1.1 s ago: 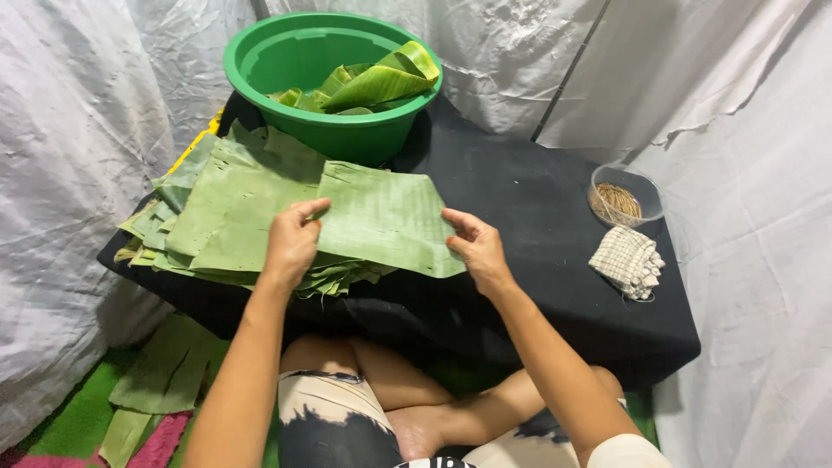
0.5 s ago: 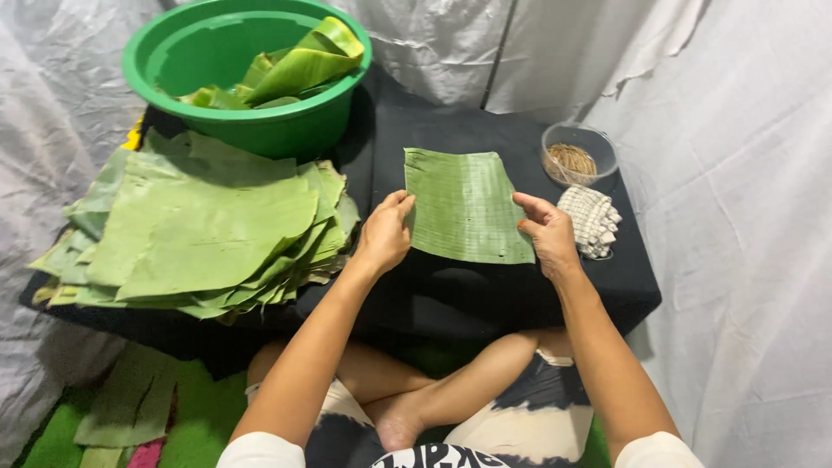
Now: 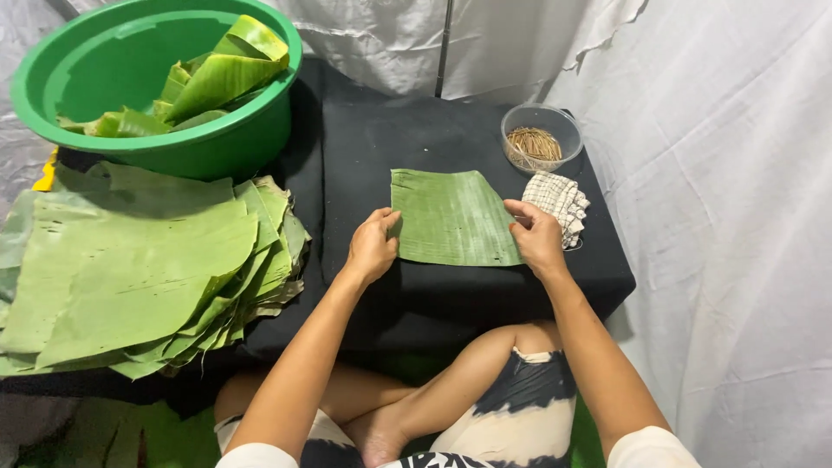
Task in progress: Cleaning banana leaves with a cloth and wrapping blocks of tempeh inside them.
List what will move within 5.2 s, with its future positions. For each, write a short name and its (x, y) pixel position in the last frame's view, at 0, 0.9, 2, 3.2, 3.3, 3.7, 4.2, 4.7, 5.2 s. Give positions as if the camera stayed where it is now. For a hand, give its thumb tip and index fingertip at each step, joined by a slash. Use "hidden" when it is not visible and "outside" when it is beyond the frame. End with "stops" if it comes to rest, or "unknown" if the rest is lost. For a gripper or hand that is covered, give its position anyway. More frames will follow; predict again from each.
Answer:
square banana leaf piece: (451, 218) (440, 212) (444, 216) (446, 214) (444, 215) (438, 215) stops
white checked cloth: (556, 207) (556, 207) (440, 192) (442, 192) (430, 198) (436, 202) (440, 194) (416, 203) (397, 220)
left hand: (394, 241)/(399, 212) (392, 212)/(388, 201) (385, 225)/(376, 196) (385, 224)/(375, 197) (384, 223)/(375, 195) (379, 217)/(379, 201) (446, 223)/(450, 197) (420, 234)/(424, 213) (401, 253)/(407, 231)
right hand: (513, 229)/(506, 202) (501, 220)/(486, 205) (430, 213)/(416, 191) (427, 214)/(418, 191) (431, 202)/(419, 181) (487, 212)/(489, 192) (492, 215)/(481, 194) stops

